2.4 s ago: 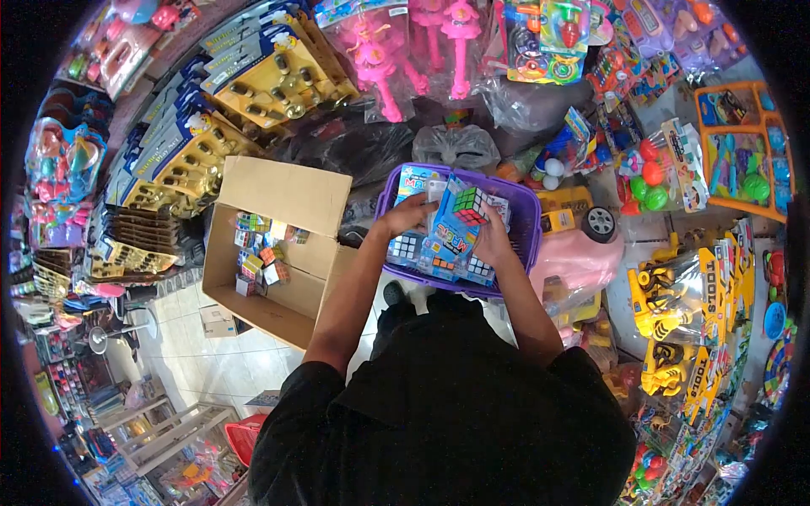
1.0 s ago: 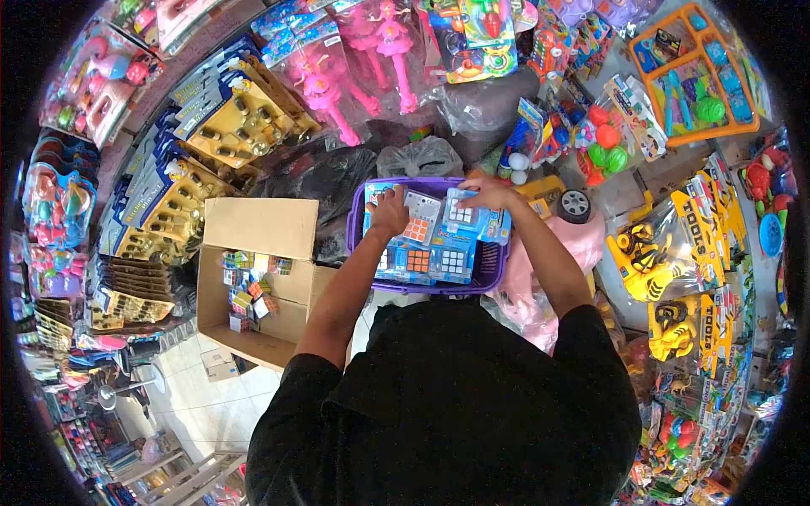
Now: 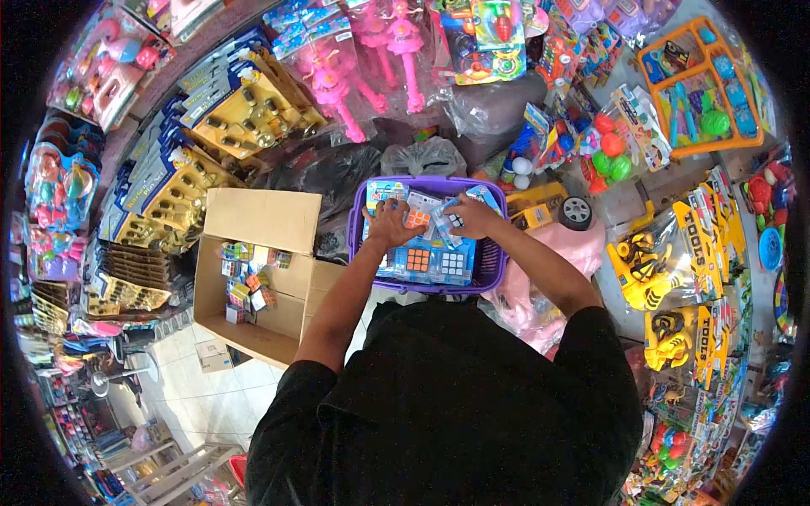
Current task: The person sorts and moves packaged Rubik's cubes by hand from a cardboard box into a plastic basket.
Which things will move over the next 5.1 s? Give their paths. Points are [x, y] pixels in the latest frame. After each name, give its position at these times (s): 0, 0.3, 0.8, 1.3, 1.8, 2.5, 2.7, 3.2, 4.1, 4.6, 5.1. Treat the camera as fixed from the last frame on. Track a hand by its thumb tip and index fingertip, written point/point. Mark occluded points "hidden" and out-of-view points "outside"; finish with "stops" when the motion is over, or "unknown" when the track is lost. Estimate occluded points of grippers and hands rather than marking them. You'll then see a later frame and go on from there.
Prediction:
Rubik's cube in blue blister pack: [461, 218] [465, 202] [454, 214] [459, 223] stops
Rubik's cube on white-blue card, orange face: [239, 293] [239, 293] [239, 293] [239, 293] [239, 293] [239, 293] [239, 293] [239, 293] [247, 295] [198, 300] [178, 284]
left hand: [425, 231]/[405, 208] [422, 229]/[403, 209] [420, 226]/[400, 207] [398, 251]/[397, 244] [382, 347]/[383, 348] [331, 398]/[336, 397] [325, 407]/[330, 406] [226, 369]/[231, 363] [199, 313]/[207, 309] [180, 298]/[197, 300] [167, 290]/[174, 276]
right hand: [453, 233]/[445, 213] [468, 227]/[449, 205] [459, 239]/[451, 212] [430, 262]/[434, 248] [411, 345]/[414, 339] [356, 393]/[362, 386] [321, 405]/[326, 402] [231, 347]/[233, 343] [248, 303]/[252, 294] [199, 315]/[196, 296] [211, 300]/[216, 286]

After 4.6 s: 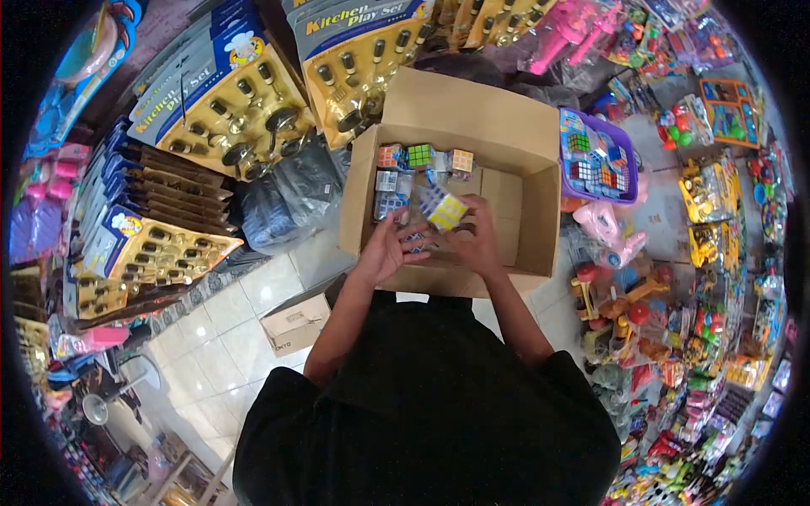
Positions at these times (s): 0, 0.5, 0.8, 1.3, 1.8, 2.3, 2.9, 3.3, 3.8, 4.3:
Rubik's cube on white-blue card, orange face: [442, 209] [355, 195] [349, 213] [348, 216] [362, 211] [367, 212] hidden hidden hidden [550, 244]
Rubik's cube on white-blue card, blue face: [390, 204] [390, 204] [391, 207] [395, 225] [424, 212] [393, 213] [339, 205] [336, 213] [440, 204] [575, 257]
plastic-wrapped Rubik's cube, blue face: [410, 246] [410, 246] [410, 246] [410, 246] [410, 246] [410, 245] [410, 243] [409, 230] [491, 256] [621, 302]
left hand: [389, 213]/[415, 214] [347, 204]/[345, 182] [335, 223]/[342, 208] [334, 226]/[338, 206] [345, 216]/[353, 202] [349, 220]/[382, 202] [302, 223]/[332, 202] [304, 234]/[329, 212] [416, 233]/[416, 202] [561, 274]/[552, 249]
right hand: [445, 232]/[460, 197] [417, 217]/[422, 196] [392, 231]/[401, 197] [403, 230]/[413, 216] [441, 237]/[442, 202] [406, 252]/[409, 203] [405, 253]/[409, 227] [409, 236]/[414, 216] [480, 271]/[492, 219] [603, 307]/[621, 277]

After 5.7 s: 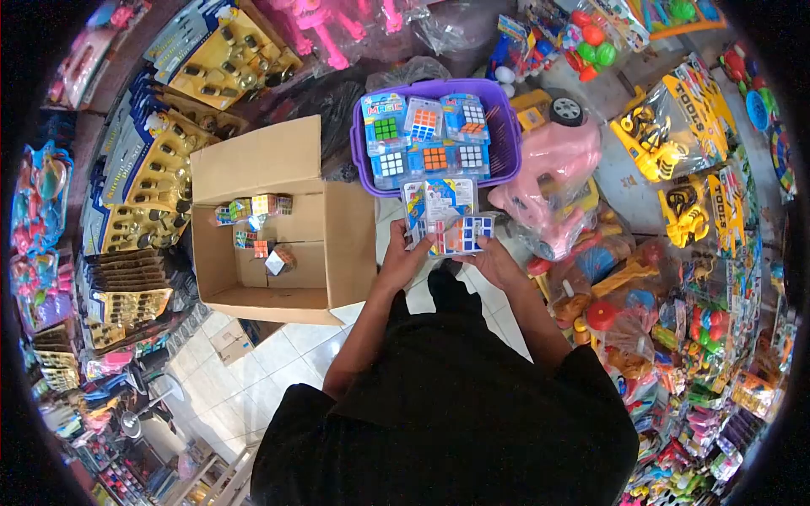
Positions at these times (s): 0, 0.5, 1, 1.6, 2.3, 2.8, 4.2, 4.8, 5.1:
Rubik's cube on white-blue card, orange face: [411, 213] [413, 191] [373, 141] [371, 151] [388, 152] [382, 165] stops
Rubik's cube on white-blue card, blue face: [447, 209] [447, 177] [398, 122] [384, 125] [399, 128] [388, 130] [418, 129] [432, 135] [432, 142]
plastic-wrapped Rubik's cube, blue face: [472, 234] [463, 204] [423, 140] [409, 135] [431, 139] [436, 141] [452, 149] [457, 170] [454, 184]
left hand: [432, 234]/[415, 223] [426, 207]/[411, 198] [379, 148]/[380, 151] [374, 158]/[370, 154] [377, 158]/[371, 157] [371, 174]/[367, 164] [379, 181]/[359, 159] [400, 182]/[360, 154] [404, 180]/[362, 156]
right hand: [477, 235]/[460, 221] [471, 200]/[459, 191] [428, 135]/[416, 142] [412, 127]/[407, 131] [428, 134]/[433, 131] [433, 136]/[435, 132] [452, 144]/[454, 132] [456, 171]/[455, 146] [453, 185]/[458, 148]

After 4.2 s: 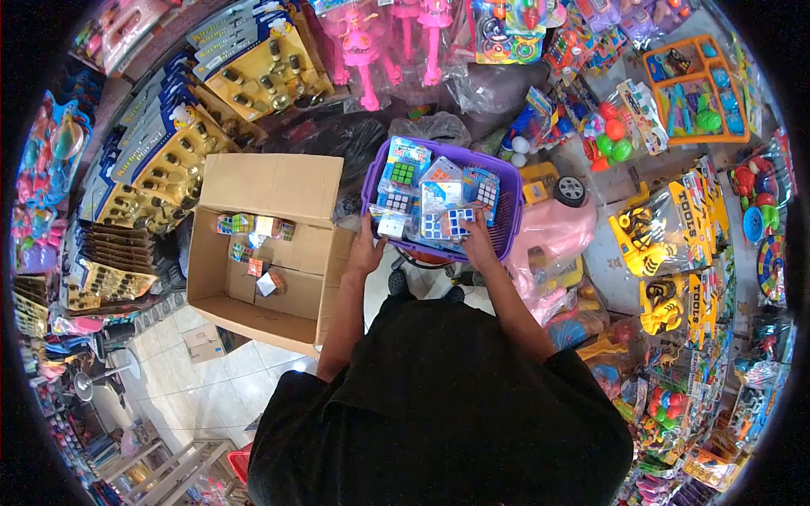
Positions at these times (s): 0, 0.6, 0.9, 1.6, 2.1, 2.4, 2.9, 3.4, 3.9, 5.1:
Rubik's cube on white-blue card, blue face: [439, 213] [447, 219] [445, 224] [437, 232] stops
plastic-wrapped Rubik's cube, blue face: [459, 223] [460, 242] [454, 254] [472, 245] [461, 237] [460, 233] [448, 239] [453, 234] [481, 245] [489, 246]
left hand: [386, 237]/[372, 212] [405, 243]/[374, 209] [410, 243]/[376, 211] [406, 241]/[376, 217] [407, 239]/[375, 216] [404, 238]/[375, 214] [406, 241]/[373, 216] [406, 239]/[374, 220] [407, 234]/[374, 217] [406, 245]/[371, 231]
right hand: [462, 220]/[466, 208] [459, 245]/[463, 220] [454, 257]/[465, 222] [477, 246]/[460, 231] [466, 225]/[469, 216] [467, 224]/[472, 218] [450, 237]/[457, 226] [467, 229]/[469, 224] [494, 245]/[492, 236] [476, 256]/[486, 231]

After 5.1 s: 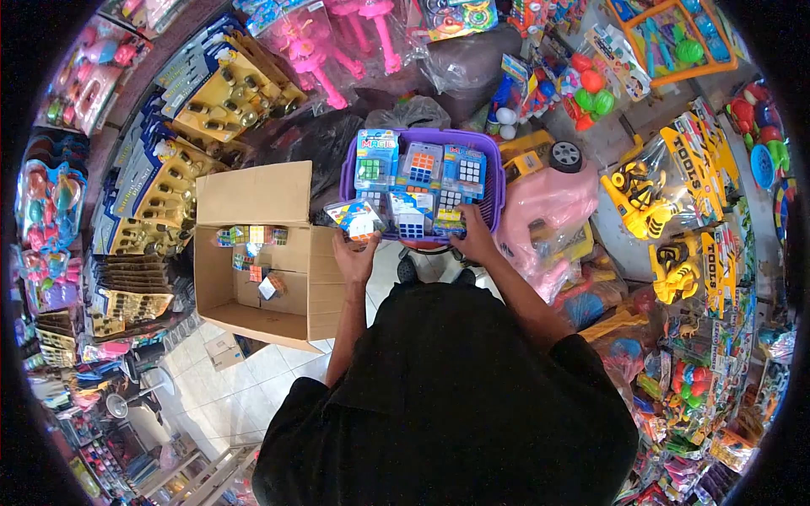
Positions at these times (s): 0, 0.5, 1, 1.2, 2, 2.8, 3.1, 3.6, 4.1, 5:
Rubik's cube on white-blue card, orange face: [357, 221] [361, 213] [493, 197] [498, 202] [478, 217] [478, 215] [478, 215] [478, 215] hidden hidden
left hand: [377, 234]/[345, 225] [382, 228]/[354, 212] [488, 226]/[479, 185] [487, 228]/[481, 182] [473, 234]/[477, 201] [428, 315]/[417, 316] [414, 334]/[406, 333] [348, 371]/[348, 370] [314, 377]/[319, 373] [222, 298]/[224, 296]
right hand: [453, 236]/[458, 210] [464, 233]/[474, 208] [503, 212]/[509, 205] [509, 215]/[514, 212] [480, 235]/[490, 233] [463, 323]/[470, 320] [458, 328]/[463, 325] [400, 357]/[406, 351] [302, 387]/[303, 380] [259, 300]/[258, 280]

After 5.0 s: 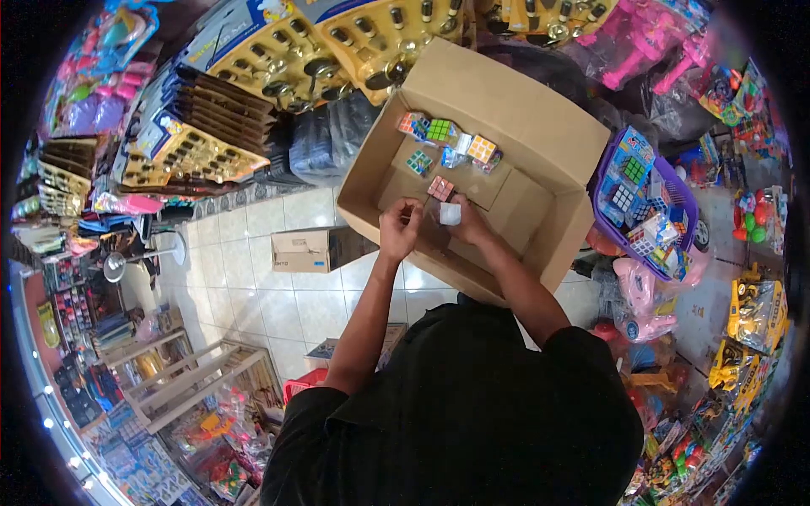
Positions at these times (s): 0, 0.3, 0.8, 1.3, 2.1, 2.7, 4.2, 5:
wrapped Rubik's cube with white label: [449, 214] [446, 206] [406, 188] [390, 181] [355, 169] hidden [595, 340] [671, 297]
wrapped Rubik's cube, orange face: [440, 188] [440, 188] [440, 188] [448, 180] [370, 169] [341, 187] [600, 351] [677, 304]
wrapped Rubik's cube, green face: [419, 162] [419, 162] [419, 162] [419, 162] [419, 162] [425, 165] [622, 389] [689, 330]
left hand: [421, 207]/[420, 204] [438, 217]/[424, 183] [400, 196]/[400, 174] [380, 179]/[386, 167] [349, 162]/[367, 149] [318, 179]/[346, 168] [606, 361]/[605, 335] [681, 310]/[673, 284]
right hand: [442, 225]/[450, 201] [441, 228]/[450, 197] [438, 208]/[452, 172] [435, 191]/[452, 174] [391, 157]/[403, 143] [418, 175]/[434, 162] [625, 404]/[628, 372] [690, 343]/[683, 318]

